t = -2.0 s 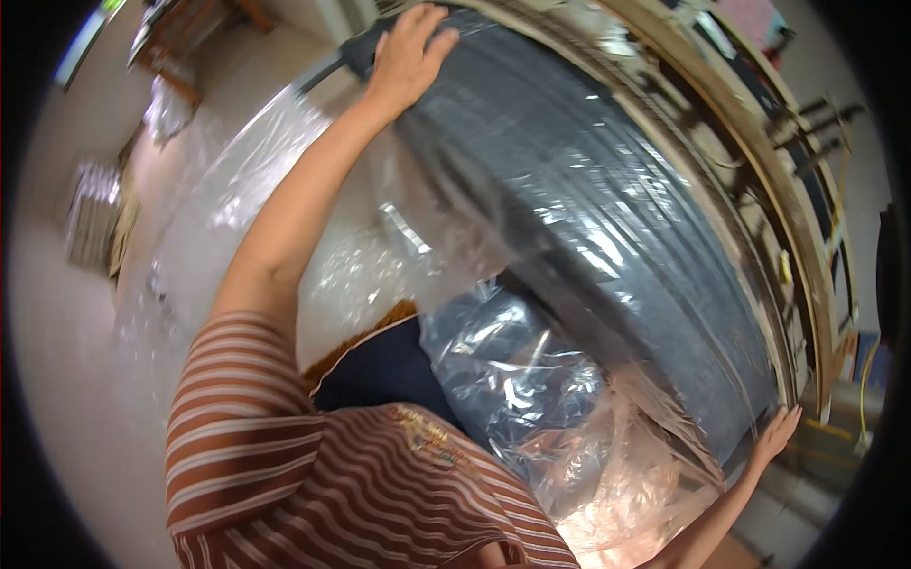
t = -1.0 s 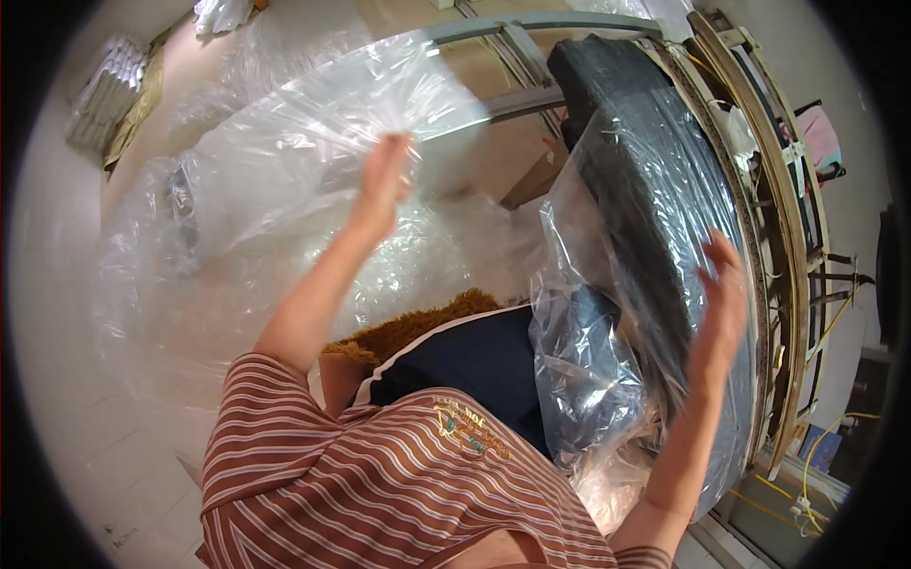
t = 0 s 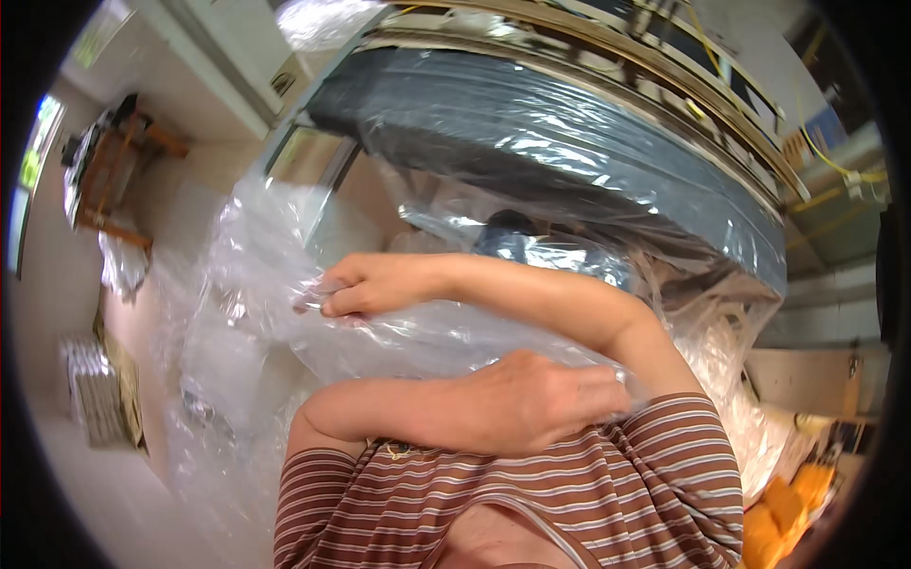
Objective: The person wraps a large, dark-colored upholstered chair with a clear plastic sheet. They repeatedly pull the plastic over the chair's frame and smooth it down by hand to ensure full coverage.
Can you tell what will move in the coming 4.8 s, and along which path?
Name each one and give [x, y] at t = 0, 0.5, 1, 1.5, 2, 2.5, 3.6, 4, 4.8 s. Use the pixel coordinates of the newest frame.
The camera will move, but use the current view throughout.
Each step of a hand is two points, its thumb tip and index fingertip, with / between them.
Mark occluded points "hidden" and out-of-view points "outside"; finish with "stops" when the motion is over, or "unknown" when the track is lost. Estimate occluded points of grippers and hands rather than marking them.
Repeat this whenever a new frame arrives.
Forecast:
clear plastic sheet: [342, 320] [688, 383] [739, 385] [687, 252] [575, 213] [567, 203] [577, 202] [576, 195] [558, 208]
left hand: [575, 412]/[621, 395] [684, 272]/[677, 270] [751, 274]/[754, 265] [406, 31]/[412, 30] [391, 83]/[384, 83] [437, 35]/[429, 57] [454, 53]/[434, 55] [448, 52]/[442, 52] [406, 58]/[394, 58]

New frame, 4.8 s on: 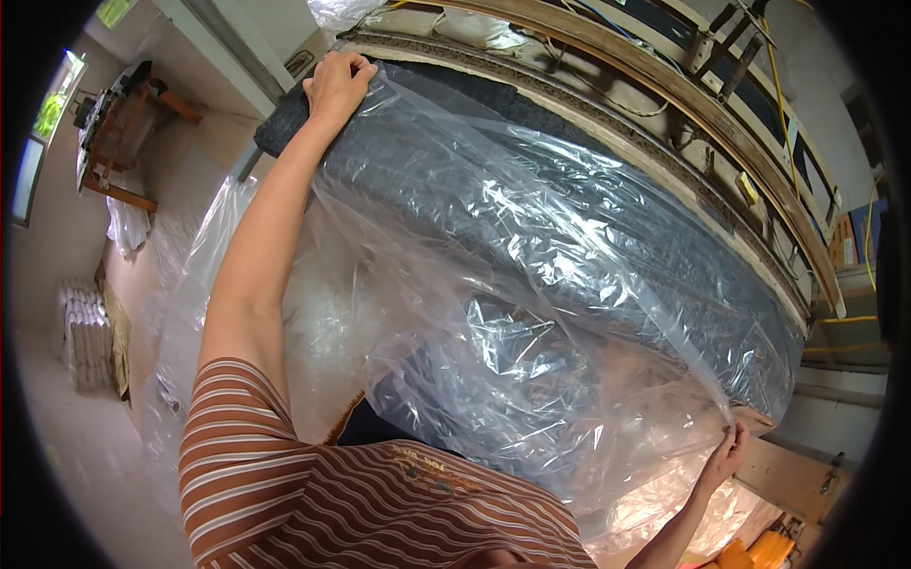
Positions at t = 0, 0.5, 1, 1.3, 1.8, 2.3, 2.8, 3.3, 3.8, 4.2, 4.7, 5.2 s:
clear plastic sheet: [512, 313] [559, 364] [621, 357] [597, 352] [598, 354] [611, 311] [623, 302] [628, 309] [670, 379] [680, 448] [565, 422] [611, 500]
left hand: [371, 69]/[359, 67] [364, 64]/[365, 53] [329, 54]/[324, 52] [217, 79]/[214, 78] [195, 118]/[202, 112] [322, 38]/[320, 38] [333, 27]/[334, 33] [326, 30]/[326, 36] [456, 17]/outside [774, 375]/[770, 361] unknown
right hand: [735, 430]/[735, 422] [709, 460]/[715, 456] [802, 360]/[803, 355] [773, 331]/[775, 328] [800, 326]/[802, 321] [804, 317]/[803, 315] [804, 302]/[806, 314] [813, 307]/[805, 312] [803, 388]/[795, 397] [797, 425]/[809, 419] [727, 417]/[734, 417] outside

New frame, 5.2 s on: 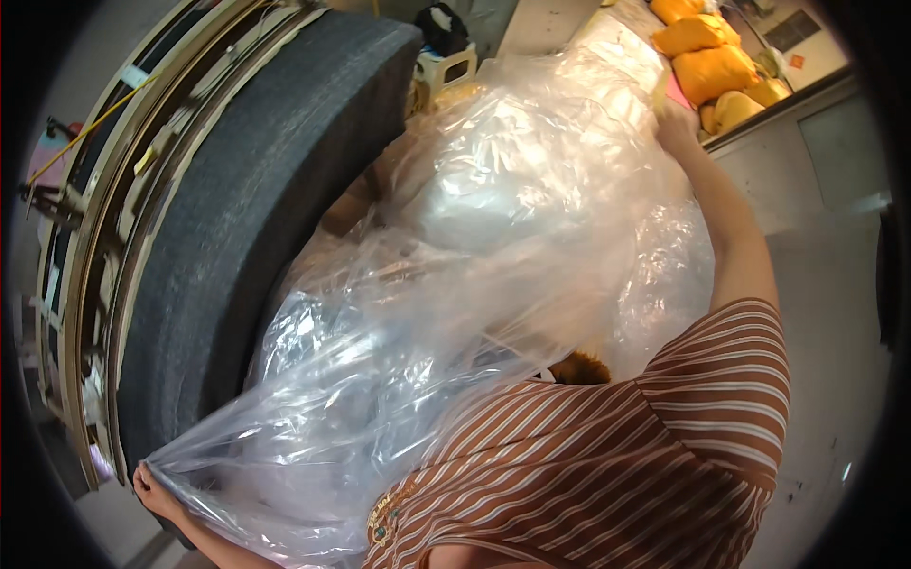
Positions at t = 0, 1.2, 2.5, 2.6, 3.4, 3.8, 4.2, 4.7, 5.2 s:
clear plastic sheet: [448, 299] [262, 386] [267, 380] [266, 374] [324, 276] [292, 278] [294, 296] [248, 288] [267, 261]
left hand: [143, 456]/[142, 456] [135, 467]/[137, 468] [133, 461]/[133, 461] [134, 463]/[134, 463] [158, 509]/[161, 516] [158, 512]/[158, 516] outside [147, 530]/[144, 520] [120, 462]/[121, 458]
right hand: [674, 127]/[675, 123] [201, 72]/[201, 63] [617, 82]/[595, 65] [646, 77]/[627, 59] [339, 79]/[343, 59] [300, 50]/[307, 46] [283, 70]/[293, 61] outside [311, 11]/[318, 10]

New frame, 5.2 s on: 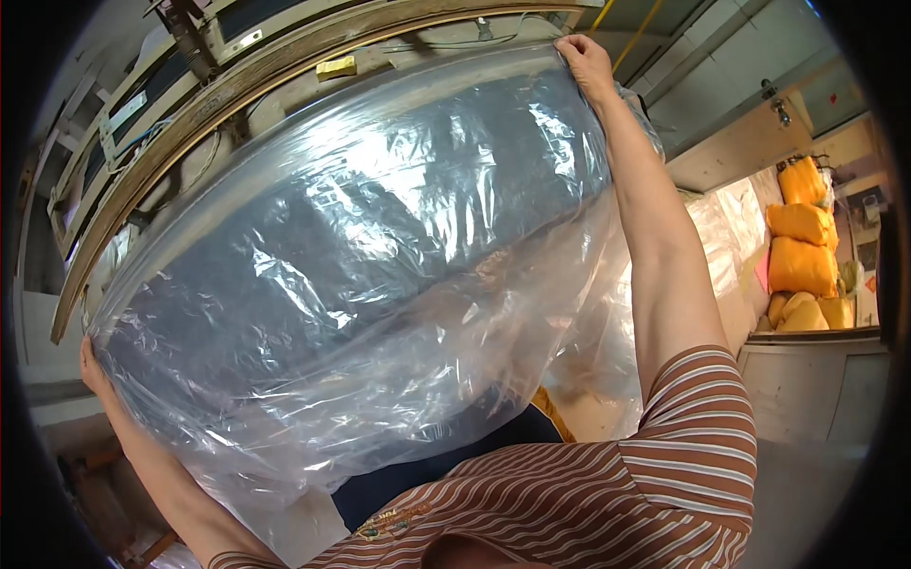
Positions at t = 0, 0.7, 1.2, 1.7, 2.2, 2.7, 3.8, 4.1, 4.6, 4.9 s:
clear plastic sheet: [384, 263] [373, 262] [414, 298] [342, 334] [358, 315] [265, 425] [308, 329] [302, 312] [291, 324] [274, 332]
left hand: [84, 337]/[86, 333] [65, 368]/[70, 362] [51, 351]/[43, 351] [375, 341]/[359, 321] [142, 455]/[127, 449] [120, 458]/[127, 454] [126, 283]/[127, 280] [130, 259]/[129, 266] [112, 282]/[116, 289] [95, 315]/[104, 314]
right hand: [557, 44]/[559, 45] [562, 24]/[564, 36] [590, 96]/[593, 113] [654, 86]/[637, 75] [651, 78]/[633, 77] [564, 75]/[558, 48] [361, 104]/[367, 105] [354, 87]/[367, 86] [376, 75]/[404, 76] [338, 117]/[366, 106]

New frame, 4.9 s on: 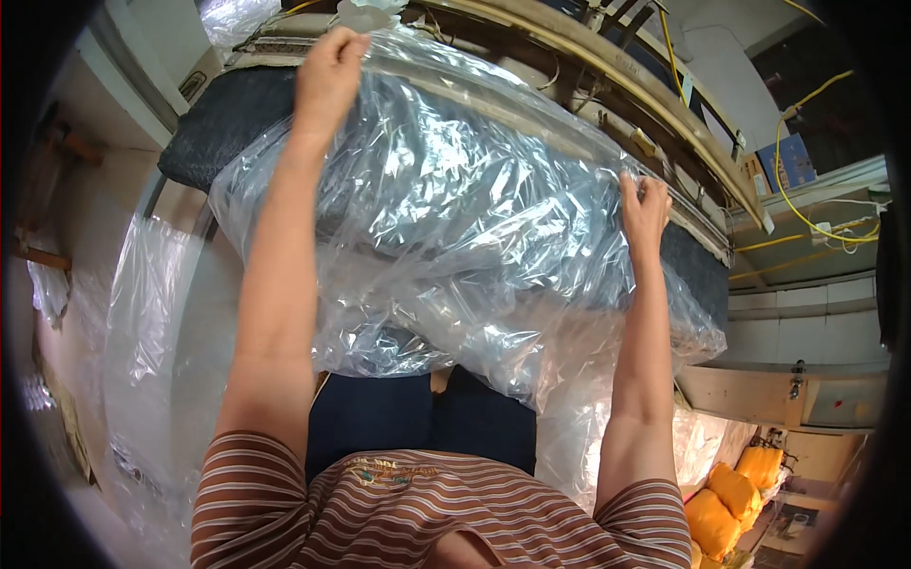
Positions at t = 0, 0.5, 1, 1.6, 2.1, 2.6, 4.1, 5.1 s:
clear plastic sheet: [477, 235] [464, 251] [484, 268] [476, 264] [468, 276] [480, 266] [444, 258] [462, 263]
small yellow block: [647, 145] [647, 145] [647, 145] [641, 143] [665, 196] hidden hidden [651, 171]
left hand: [368, 40]/[364, 50] [317, 108]/[304, 104] [286, 122]/[280, 127] [289, 120]/[282, 123] [259, 126]/[254, 126] [283, 118]/[276, 115] [285, 118]/[279, 117] [265, 120]/[259, 127]
right hand: [630, 176]/[640, 186] [656, 197]/[646, 198] [668, 170]/[670, 164] [643, 149]/[649, 153] [670, 190]/[677, 187] [716, 230]/[724, 220] [540, 106]/[545, 97] [655, 175]/[661, 172]

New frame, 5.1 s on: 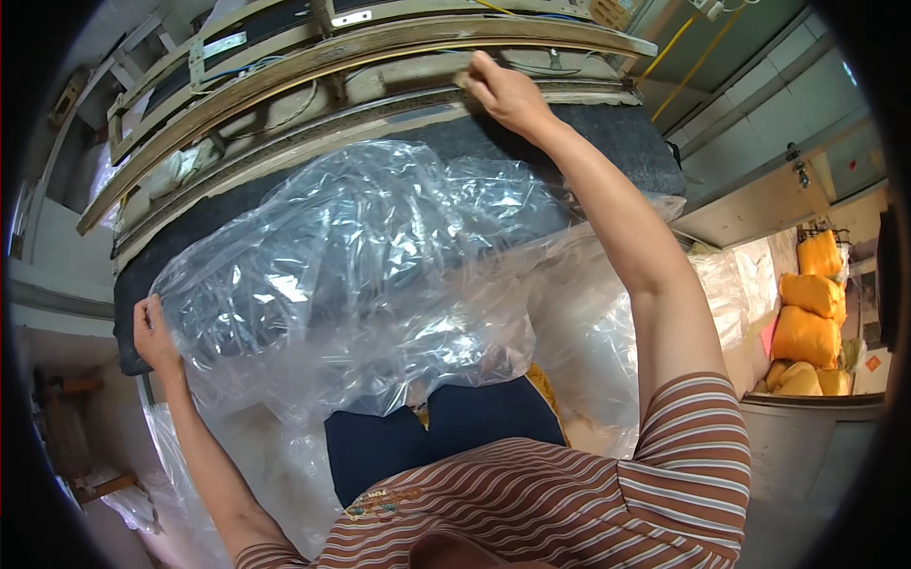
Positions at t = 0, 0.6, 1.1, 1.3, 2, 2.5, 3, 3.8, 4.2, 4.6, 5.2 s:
clear plastic sheet: [370, 284] [410, 306] [498, 316] [513, 314] [561, 344] [538, 325] [487, 282] [346, 313] [301, 321] [452, 247] [434, 262]
small yellow block: [464, 80] [439, 62] stops
left hand: [153, 299]/[155, 304] [107, 324]/[103, 325] [267, 250]/[269, 232] [531, 315]/[538, 301] [210, 350]/[212, 331] [97, 320]/[97, 319] [118, 318]/[119, 318] [137, 266]/[140, 263] [135, 267]/[141, 260] [133, 264]/[135, 258] [124, 300]/[123, 297]
right hand: [471, 80]/[478, 71] [633, 178]/[626, 158] [609, 273]/[594, 253] [577, 281]/[571, 273] [648, 282]/[643, 276] [769, 168]/[769, 158] [644, 131]/[648, 120] [205, 303]/[191, 295] [293, 293]/[329, 266] [721, 154]/[723, 129] [570, 143]/[579, 115]

